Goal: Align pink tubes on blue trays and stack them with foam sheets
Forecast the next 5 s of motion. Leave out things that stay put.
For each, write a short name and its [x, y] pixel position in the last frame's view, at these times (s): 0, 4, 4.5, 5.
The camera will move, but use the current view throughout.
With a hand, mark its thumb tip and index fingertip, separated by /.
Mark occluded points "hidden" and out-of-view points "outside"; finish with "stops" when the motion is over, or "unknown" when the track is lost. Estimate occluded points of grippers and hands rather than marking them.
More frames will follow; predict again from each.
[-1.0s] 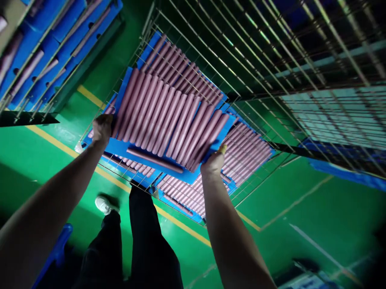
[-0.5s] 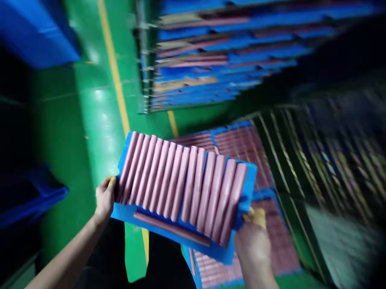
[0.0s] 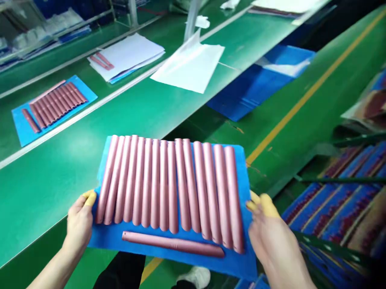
right hand: [257, 190]/[243, 190] [200, 253]/[201, 243] unknown

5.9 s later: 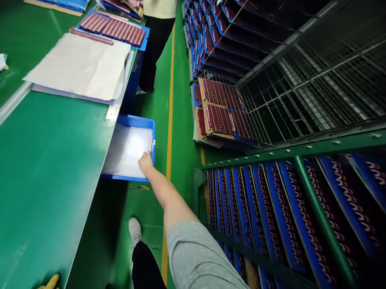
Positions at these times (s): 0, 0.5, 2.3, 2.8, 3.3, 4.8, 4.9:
stack of white foam sheets: [128, 151] [128, 151] [128, 151] [128, 151] [130, 160] outside outside
right hand: [136, 158]/[138, 159] [154, 141]/[152, 139] [42, 275]/[41, 256] [131, 164]/[133, 165] [127, 179]/[131, 177] outside outside

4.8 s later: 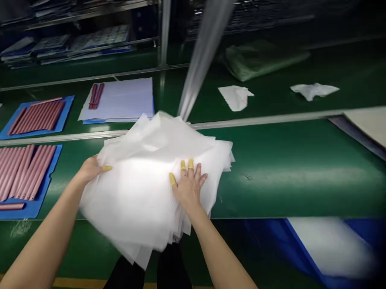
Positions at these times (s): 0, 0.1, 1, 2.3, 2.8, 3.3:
stack of white foam sheets: [154, 185] [155, 173] [86, 148] [86, 148] [85, 148] [58, 149]
right hand: [174, 171]/[182, 160] [168, 168]/[178, 160] [76, 175]/[89, 173] [70, 155]/[80, 154] [71, 154]/[81, 160] [42, 157]/[56, 156]

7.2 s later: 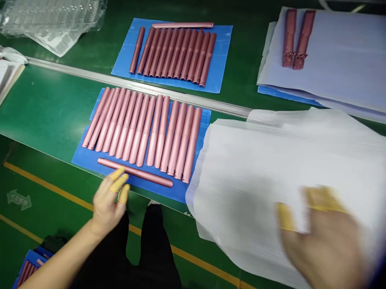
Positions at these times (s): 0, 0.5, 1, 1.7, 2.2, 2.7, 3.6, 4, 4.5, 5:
blue tray of pink tubes: [144, 140] [144, 140] [133, 139] [117, 143] [103, 139] [94, 153] [109, 143] [103, 131] [94, 131] [93, 128]
stack of white foam sheets: [293, 193] [259, 185] stops
left hand: [125, 186]/[129, 174] [81, 166]/[82, 158] [76, 157]/[82, 152] [59, 162]/[62, 155] [72, 191]/[73, 178] [49, 187]/[56, 175] [49, 149]/[50, 141] [52, 118]/[56, 112] [50, 125]/[62, 123] [57, 124]/[69, 121]
right hand: [255, 195]/[267, 179] [281, 164]/[310, 168] [193, 172]/[199, 173] [126, 197]/[145, 194] [121, 194]/[132, 193] [115, 209]/[119, 210] [28, 194]/[43, 188] [125, 185]/[139, 166] [124, 175]/[138, 152] [92, 151]/[93, 135]

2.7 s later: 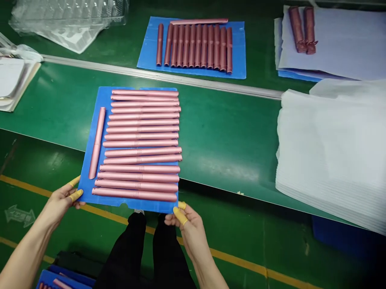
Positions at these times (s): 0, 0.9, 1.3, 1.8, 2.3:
blue tray of pink tubes: [134, 149] [139, 139] [141, 125] [129, 126] [126, 124]
left hand: [88, 190]/[85, 178] [78, 150]/[75, 141] [79, 116]/[80, 110] [79, 123]/[84, 122] [82, 123]/[91, 120]
right hand: [174, 204]/[170, 206] [70, 199]/[79, 193] [169, 180]/[185, 157] [165, 170]/[180, 143] [124, 149]/[123, 132]

